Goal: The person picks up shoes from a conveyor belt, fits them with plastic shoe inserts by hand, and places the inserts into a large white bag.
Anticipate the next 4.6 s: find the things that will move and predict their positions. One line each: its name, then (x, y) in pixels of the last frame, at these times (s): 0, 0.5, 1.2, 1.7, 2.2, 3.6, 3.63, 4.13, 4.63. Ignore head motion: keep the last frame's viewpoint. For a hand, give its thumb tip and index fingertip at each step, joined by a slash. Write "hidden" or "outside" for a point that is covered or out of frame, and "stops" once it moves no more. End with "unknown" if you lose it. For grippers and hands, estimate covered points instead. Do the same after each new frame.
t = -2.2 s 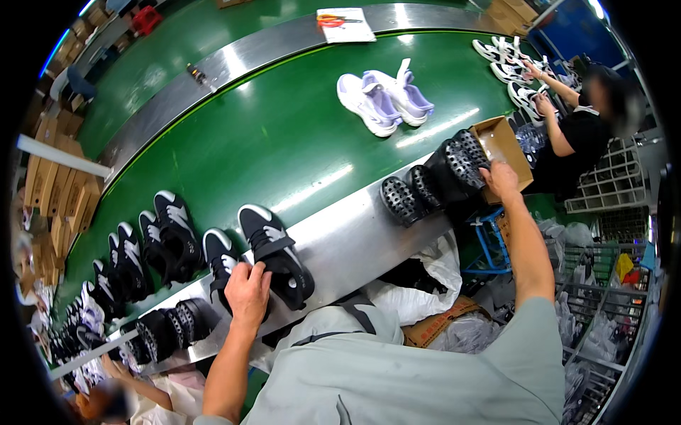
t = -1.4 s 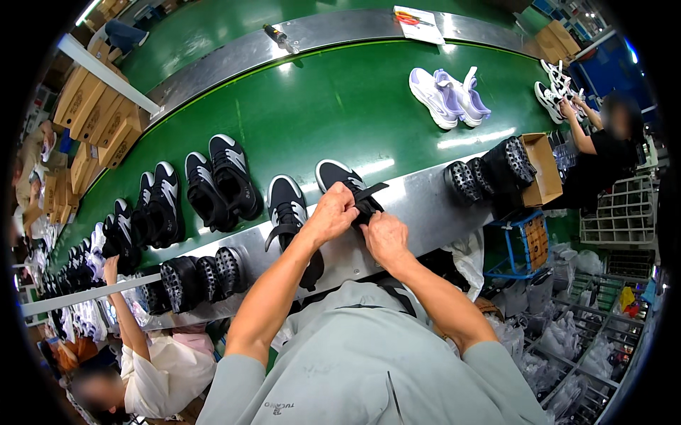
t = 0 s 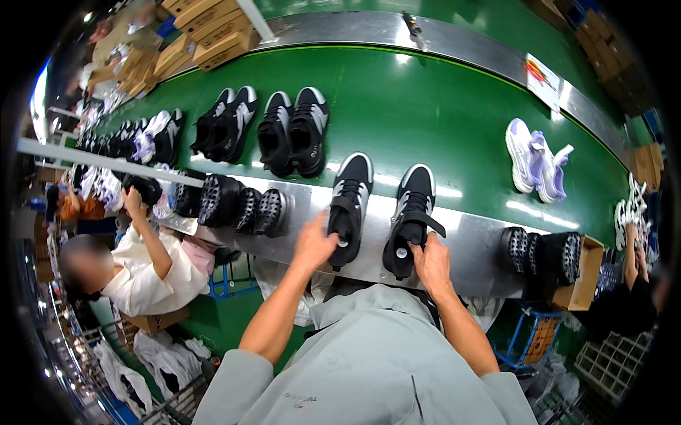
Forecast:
black and grey strap sneaker: (411, 218) (431, 213) stops
black and grey strap sneaker: (348, 208) (397, 201) (397, 201) (397, 201) (401, 194) (378, 199) (377, 200) (374, 207) (362, 243)
black perforated shoe insert: hidden (214, 194) (208, 221) (356, 253) (400, 267) hidden hidden hidden hidden
left hand: (336, 236)/(322, 211) (225, 223)/(209, 217) (217, 255)/(202, 249) (367, 216)/(369, 210) (391, 236)/(402, 220) (365, 215)/(366, 208) (363, 216)/(364, 209) (355, 242)/(347, 223) (316, 238)/(344, 208)
right hand: (412, 242)/(426, 245) (437, 255)/(444, 254) (352, 247)/(360, 235) (370, 263)/(399, 239) (407, 287)/(429, 283) (380, 229)/(389, 236) (380, 229)/(386, 237) (364, 238)/(366, 242) (370, 236)/(378, 238)

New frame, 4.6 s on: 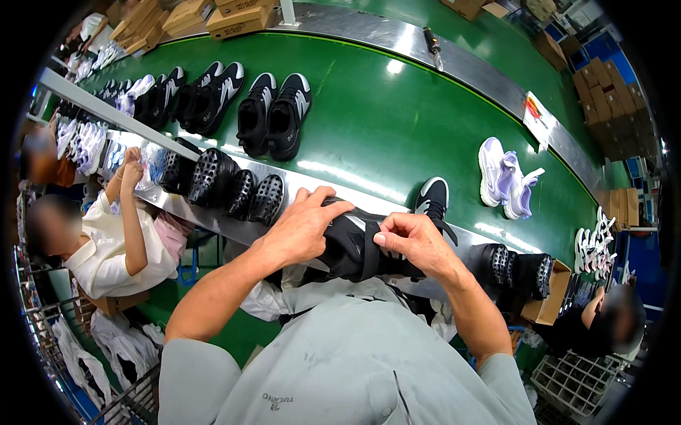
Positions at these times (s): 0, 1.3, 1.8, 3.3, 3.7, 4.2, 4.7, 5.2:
black and grey strap sneaker: (432, 208) (432, 208) (432, 208) (410, 219) (411, 224) (403, 220) (367, 184) (322, 119)
black and grey strap sneaker: (360, 244) (346, 204) (343, 200) (343, 206) (343, 206) (346, 201) (332, 166) (288, 111)
white and lilac sneaker: (494, 172) (494, 172) (494, 172) (494, 172) (494, 172) (494, 172) (494, 172) (479, 163)
white and lilac sneaker: (517, 188) (517, 188) (517, 188) (517, 188) (517, 188) (517, 188) (517, 188) (498, 179)
left hand: (314, 233)/(348, 207) (338, 231)/(343, 214) (343, 240)/(341, 233) (394, 231)/(379, 234) (385, 246)/(375, 233) (336, 266)/(350, 248) (351, 221)/(346, 205) (318, 187)/(322, 173)
right hand: (376, 238)/(382, 241) (344, 245)/(362, 240) (400, 260)/(408, 268) (401, 243)/(399, 248) (410, 252)/(419, 248) (397, 254)/(412, 242) (454, 223)/(471, 203) (466, 196)/(467, 189)

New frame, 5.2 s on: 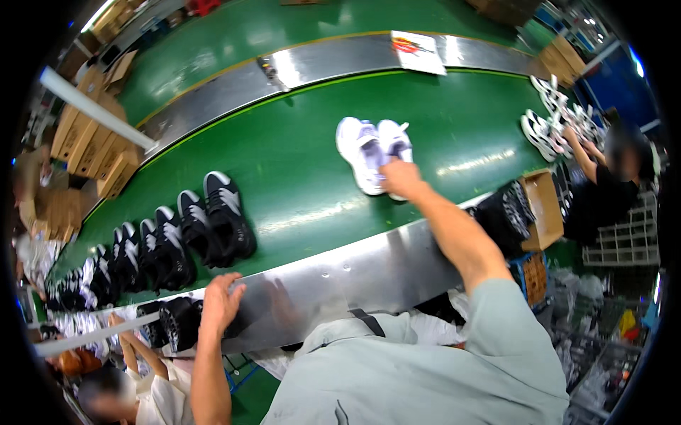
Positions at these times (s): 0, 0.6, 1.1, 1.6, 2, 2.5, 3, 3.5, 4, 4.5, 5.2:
white and lilac sneaker: (362, 155) (284, 287) (275, 280) (275, 283) (275, 283) (275, 283) (282, 284) (304, 270) (304, 270) (304, 270) (304, 277)
white and lilac sneaker: (396, 152) (316, 267) (320, 270) (328, 265) (335, 252) (348, 259) (348, 257) (347, 267) (350, 262) stops
black perforated shoe insert: hidden (477, 224) (476, 225) (366, 309) (352, 285) (355, 273) hidden hidden hidden hidden hidden
black perforated shoe insert: hidden hidden hidden hidden hidden hidden (202, 323) (201, 322) (210, 320) (316, 328) (318, 285)
left hand: (241, 288)/(236, 274) (273, 278)/(265, 255) (304, 274)/(296, 263) (321, 266)/(312, 263) (342, 274)/(344, 271) (351, 279)/(326, 248) (327, 314)/(306, 305) (212, 336)/(201, 337) (232, 346)/(215, 345) (307, 295)/(306, 293) (308, 264)/(301, 270)
right hand: (383, 185)/(381, 177) (372, 290)/(380, 279) (474, 243)/(487, 247) (383, 316)/(399, 317) (354, 287)/(365, 285) (365, 274)/(371, 262) (365, 270)/(369, 255) (363, 299)/(373, 295) (296, 322)/(302, 310) (325, 342)/(342, 315) (322, 296)/(326, 286)

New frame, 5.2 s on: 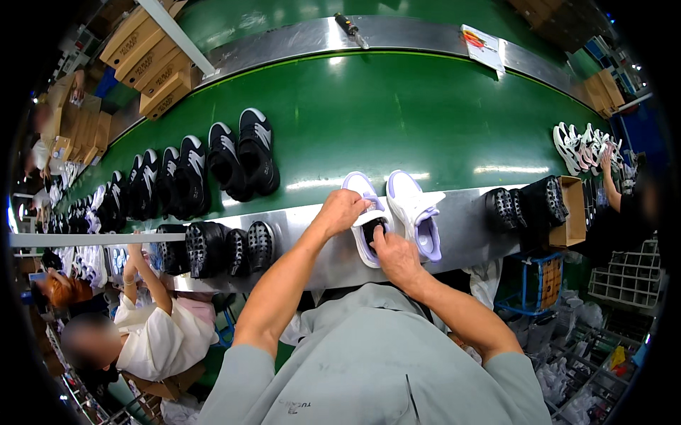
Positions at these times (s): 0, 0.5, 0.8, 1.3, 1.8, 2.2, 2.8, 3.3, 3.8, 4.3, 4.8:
white and lilac sneaker: (367, 216) (369, 215) (366, 214) (352, 217) (332, 211) (362, 194) (275, 113) (254, 129) stops
white and lilac sneaker: (415, 214) (415, 214) (415, 214) (415, 214) (415, 214) (398, 204) (314, 126) (296, 127) stops
thick stack of black shoe inserts: hidden hidden hidden hidden hidden hidden hidden hidden (436, 261) (443, 324) (366, 277)
large white woven bag: (497, 282) (497, 282) (497, 282) (497, 282) (497, 282) (497, 282) (497, 282) (464, 281) (442, 285) stops
left hand: (371, 204)/(360, 211) (368, 242)/(352, 215) (346, 234)/(341, 217) (348, 233)/(342, 226) (339, 259)/(352, 240) (370, 257)/(383, 239) (303, 166)/(310, 145) (436, 265)/(444, 248) (434, 254)/(430, 249) (421, 311)/(425, 312) (306, 290)/(298, 280)
right hand: (376, 242)/(382, 232) (389, 222)/(394, 208) (378, 232)/(367, 224) (382, 210)/(378, 216) (390, 233)/(396, 229) (398, 242)/(404, 236) (427, 336)/(427, 335) (425, 283)/(430, 278) (433, 278)/(437, 277) (478, 318)/(469, 300) (387, 245)/(369, 233)

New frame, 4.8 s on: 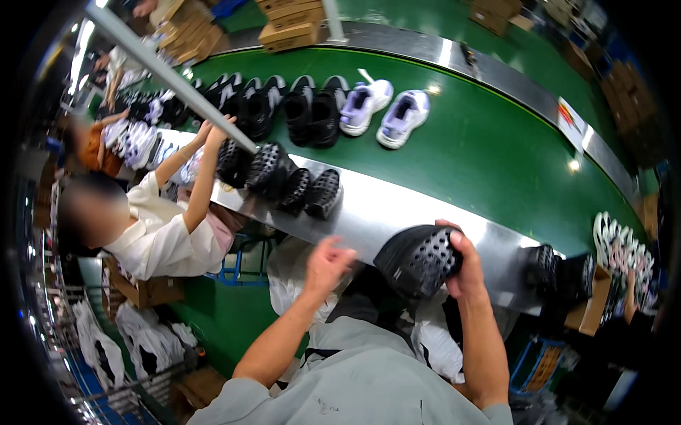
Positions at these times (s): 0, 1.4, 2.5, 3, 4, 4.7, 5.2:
thick stack of black shoe inserts: (419, 260) (324, 168) (315, 190) (303, 189) hidden hidden hidden
large white woven bag: (436, 335) (436, 335) (436, 335) (436, 335) (458, 325) (453, 326) (480, 336)
left hand: (349, 255)/(343, 245) (323, 208)/(295, 197) (320, 219)/(291, 203) (312, 229)/(284, 216) (424, 343)/(438, 328) (417, 337)/(411, 331) (458, 353)/(467, 338)
right hand: (454, 235)/(437, 223) (326, 134)/(322, 147) (310, 163)/(318, 154) (375, 151)/(374, 157) (443, 354)/(456, 352) (441, 361)/(451, 359) (464, 361)/(470, 354)

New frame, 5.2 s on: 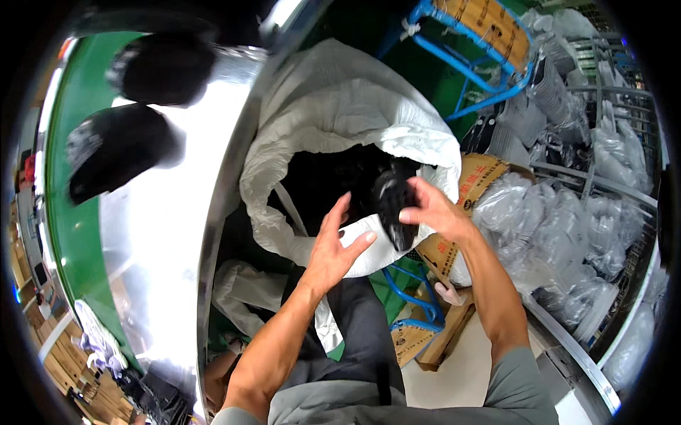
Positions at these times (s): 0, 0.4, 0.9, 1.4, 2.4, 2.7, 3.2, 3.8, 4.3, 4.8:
small stack of black shoe inserts: (395, 207) (287, 292) (132, 57) (152, 56) stops
stack of black shoe inserts: hidden hidden hidden hidden hidden hidden hidden (330, 231) (359, 239) (249, 355)
left hand: (370, 237)/(352, 201) (232, 264)/(235, 223) (175, 248)/(186, 239) (234, 279)/(235, 266) (346, 272)/(341, 267) (337, 241)/(328, 228) (321, 235)/(320, 217) (324, 245)/(307, 221) (327, 217)/(334, 203) (194, 362)/(202, 277)
right hand: (401, 213)/(396, 185) (328, 342)/(348, 288) (163, 104)/(151, 16) (221, 98)/(245, 32) (382, 207)/(388, 181) (378, 218)/(387, 189) (356, 216)/(365, 210) (342, 222)/(356, 202) (372, 277)/(404, 218) (305, 404)/(274, 317)

